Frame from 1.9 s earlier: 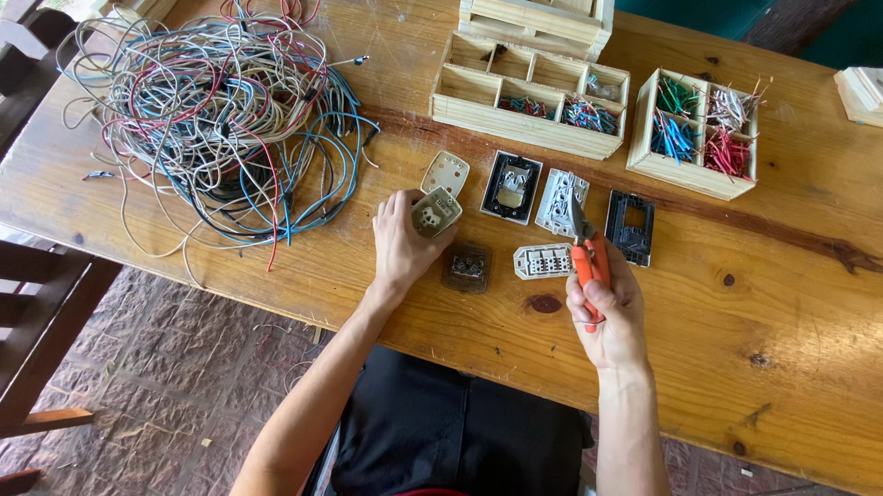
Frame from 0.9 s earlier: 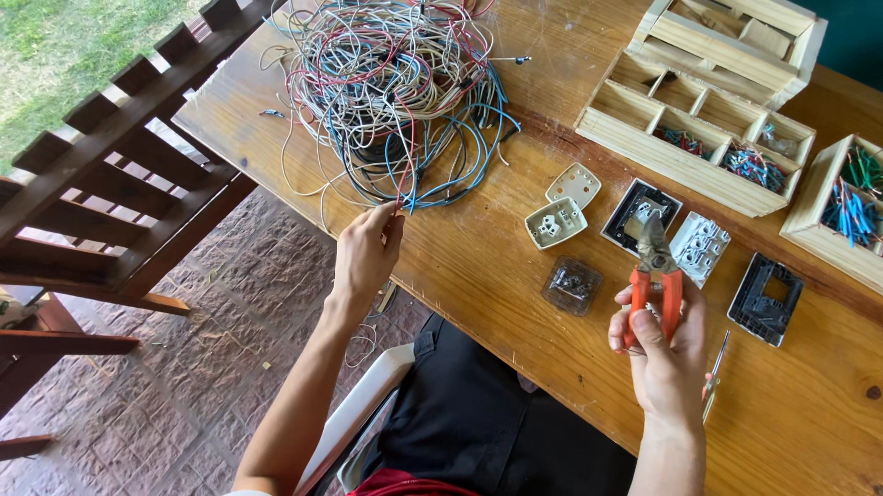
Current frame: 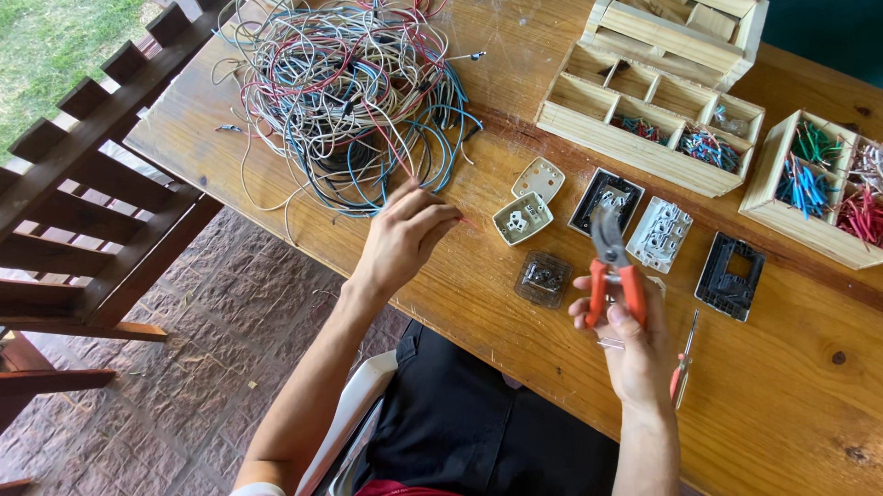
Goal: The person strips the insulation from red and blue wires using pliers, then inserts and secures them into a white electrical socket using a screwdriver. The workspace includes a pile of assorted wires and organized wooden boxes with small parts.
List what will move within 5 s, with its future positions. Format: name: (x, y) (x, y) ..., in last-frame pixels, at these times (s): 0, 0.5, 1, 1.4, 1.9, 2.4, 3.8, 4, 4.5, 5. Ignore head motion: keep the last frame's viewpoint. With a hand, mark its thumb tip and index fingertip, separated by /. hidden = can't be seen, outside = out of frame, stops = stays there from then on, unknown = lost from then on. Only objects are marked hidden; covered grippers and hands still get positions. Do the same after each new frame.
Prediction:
orange-handled cutting pliers: (611, 265) (511, 273) (504, 260) (519, 253) (486, 247) (474, 257) (448, 248) (444, 243) (462, 259) (586, 279)
short red wire: (444, 208) (460, 205) (468, 211) (479, 210) (459, 196) (463, 210) (427, 178) (429, 179) (435, 180) (552, 229)
left hand: (456, 218)/(460, 215) (469, 214)/(474, 209) (472, 219)/(477, 213) (463, 214)/(467, 207) (459, 208)/(460, 189) (456, 215)/(467, 206) (421, 182)/(432, 189) (425, 182)/(432, 190) (429, 185)/(434, 199) (545, 234)/(544, 234)
right hand: (613, 308)/(618, 273) (503, 304)/(523, 260) (489, 284)/(512, 247) (504, 279)/(521, 249) (475, 273)/(499, 235) (469, 284)/(492, 237) (445, 275)/(465, 227) (438, 269)/(460, 224) (462, 288)/(480, 249) (568, 306)/(600, 263)

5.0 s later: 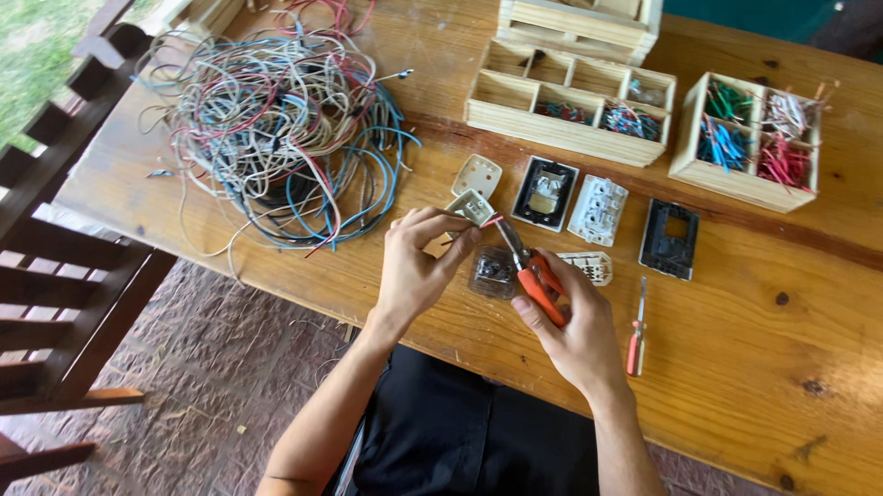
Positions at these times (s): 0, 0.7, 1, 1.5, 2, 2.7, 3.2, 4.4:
orange-handled cutting pliers: (527, 267) (537, 281) (542, 292) (551, 300) (554, 292) (559, 296) (558, 299) (618, 259)
short red wire: (483, 225) (486, 252) (507, 254) (512, 261) (510, 254) (516, 260) (507, 276) (510, 265)
left hand: (478, 231)/(479, 230) (505, 242)/(506, 244) (506, 254)/(508, 251) (512, 266)/(511, 283) (521, 259)/(518, 261) (520, 266)/(516, 263) (522, 276)/(522, 285) (537, 286)/(536, 278)
right hand: (514, 297)/(538, 249) (531, 299)/(566, 252) (540, 304)/(573, 260) (541, 331)/(559, 274) (546, 323)/(565, 264) (556, 328)/(575, 272) (556, 333)/(575, 278) (605, 295)/(581, 286)

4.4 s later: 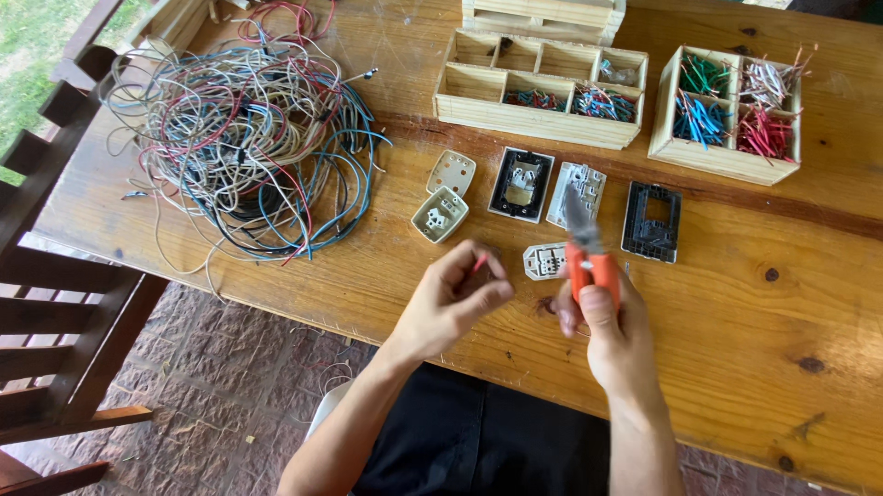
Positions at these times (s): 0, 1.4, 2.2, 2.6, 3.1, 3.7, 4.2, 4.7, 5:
orange-handled cutting pliers: (588, 251) (605, 273) (684, 197) outside (553, 1) (598, 6) (624, 260) (669, 310) (676, 305)
short red wire: (479, 265) (527, 299) (429, 278) (396, 271) (401, 268) (402, 271) (480, 313) (502, 315) (507, 309)
left hand: (506, 284)/(507, 276) (509, 294)/(511, 302) (431, 272)/(437, 280) (407, 263)/(418, 274) (410, 260)/(419, 271) (400, 271)/(419, 281) (503, 317)/(509, 312) (545, 321)/(549, 315) (552, 315)/(555, 312)
right hand: (576, 289)/(554, 280) (544, 300)/(552, 281) (609, 251)/(619, 231) (599, 68)/(614, 63) (553, 71)/(563, 56) (577, 94)/(578, 90) (667, 287)/(570, 244) (679, 329)/(594, 269) (685, 326)/(600, 268)

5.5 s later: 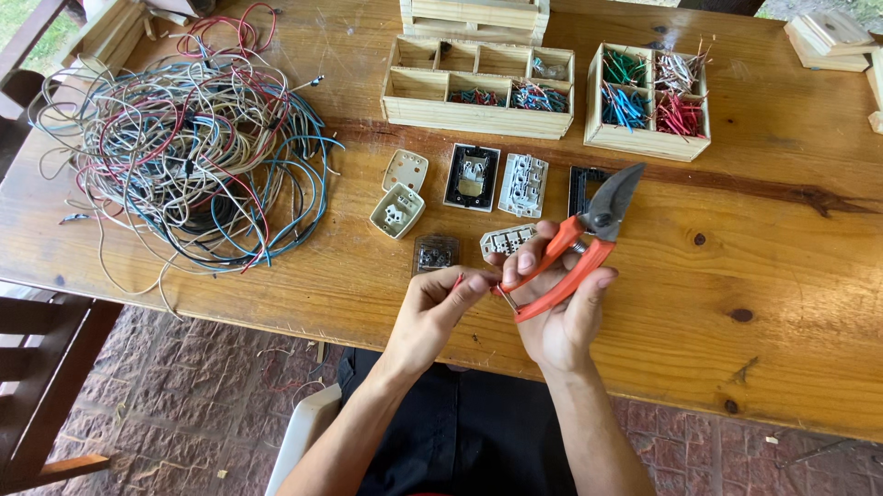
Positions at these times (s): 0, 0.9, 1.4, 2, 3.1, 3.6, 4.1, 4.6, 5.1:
orange-handled cutting pliers: (581, 241) (609, 258) (589, 280) stops
short red wire: (461, 281) (412, 276) (417, 250) (429, 264) (487, 259) (506, 261) (510, 296) (505, 305) (483, 315)
off-white socket box: (397, 212) (397, 212) (397, 212) (397, 212) (397, 211) (425, 244) (431, 263) (430, 284) (426, 307)
left hand: (499, 282)/(506, 276) (410, 287)/(427, 276) (411, 254)/(421, 251) (433, 266)/(434, 256) (414, 238)/(374, 203) (445, 278)/(405, 220) (443, 305)/(410, 232) (417, 311)/(420, 239) (391, 306)/(432, 263)
right hand: (615, 276)/(540, 224) (601, 271)/(623, 256) (562, 266)/(583, 238) (437, 288)/(437, 280) (484, 258)/(493, 254) (494, 261)/(503, 256) (510, 301)/(530, 298) (505, 310)/(524, 305) (485, 323)/(505, 315)

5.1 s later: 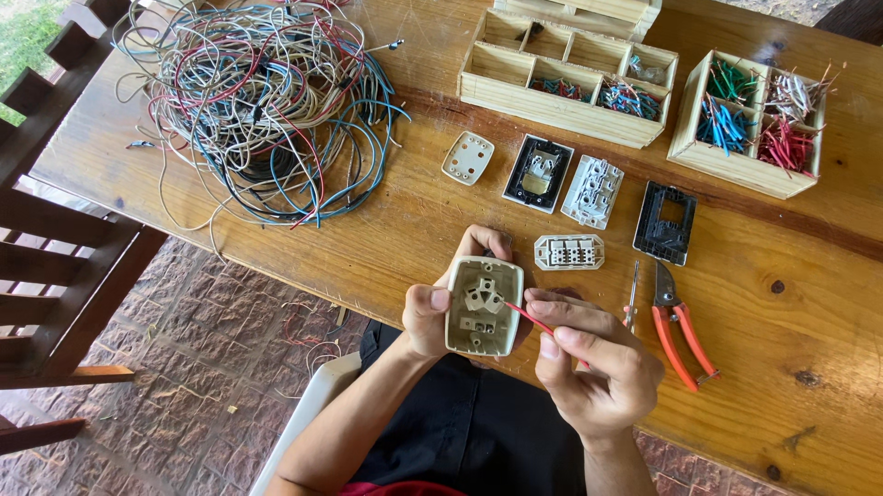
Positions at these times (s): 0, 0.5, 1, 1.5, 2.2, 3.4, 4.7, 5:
short red wire: (544, 328) (545, 332) (546, 328) (529, 332) (550, 302) (537, 274) (447, 193) (459, 193)
off-white socket box: (483, 306) (483, 306) (485, 307) (482, 309) (492, 304) (501, 307) (440, 236) (454, 234)
left hand: (447, 298)/(494, 260) (447, 300)/(498, 265) (450, 307)/(505, 266) (448, 297)/(524, 285) (470, 287)/(520, 272) (526, 288)/(532, 271) (453, 207)/(454, 200) (464, 204)/(468, 199)
right hand: (544, 336)/(569, 333) (544, 337)/(567, 340) (544, 333)/(566, 334) (540, 342)/(553, 342) (546, 299)/(547, 297) (530, 274)/(537, 257) (652, 256)/(648, 244) (622, 314)/(643, 307)

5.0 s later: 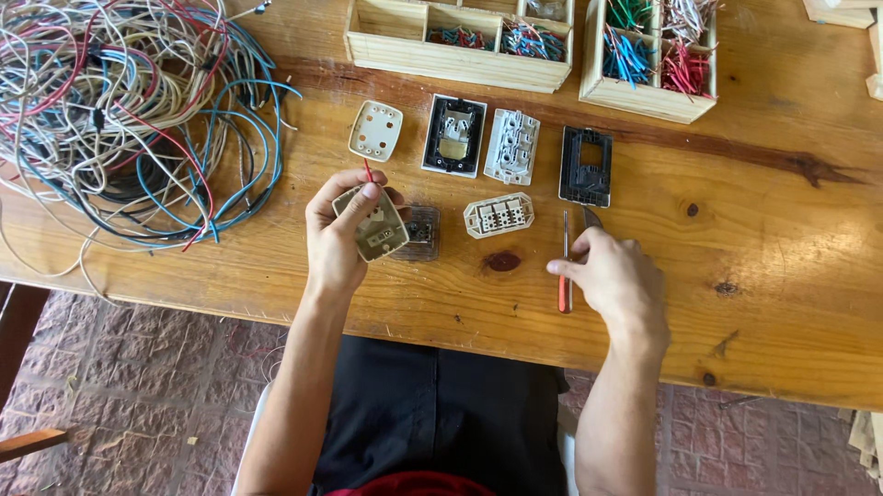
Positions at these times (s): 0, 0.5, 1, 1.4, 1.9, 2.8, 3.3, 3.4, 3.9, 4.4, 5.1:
short red wire: (370, 175) (392, 173) (406, 178) (403, 177) (393, 197) (455, 228) (456, 231) (455, 231) (456, 228) (444, 219) (439, 217)
off-white socket box: (373, 223) (406, 228) (409, 234) (414, 235) (407, 249) (423, 267) (426, 269) (426, 270) (424, 270) (413, 262) (409, 261)
orange-handled screwdriver: (566, 265) (517, 259) (523, 278) (523, 286) (495, 292) (502, 291) (509, 288) (509, 291) (509, 294) (501, 286) (475, 304)
left hand: (378, 187)/(382, 180) (398, 186)/(408, 179) (410, 183)/(418, 184) (408, 187)/(416, 186) (398, 211)/(402, 205) (453, 237)/(454, 237) (453, 235)/(462, 228) (453, 235)/(460, 233) (451, 234)/(456, 236) (435, 226)/(440, 229) (431, 226)/(437, 222)
right hand: (559, 267)/(577, 255) (529, 275)/(526, 240) (512, 286)/(532, 252) (510, 283)/(521, 258) (495, 284)/(502, 265) (490, 289)/(492, 248) (491, 297)/(512, 256) (490, 289)/(516, 254) (488, 293)/(515, 269) (490, 286)/(501, 269) (487, 300)/(479, 266)

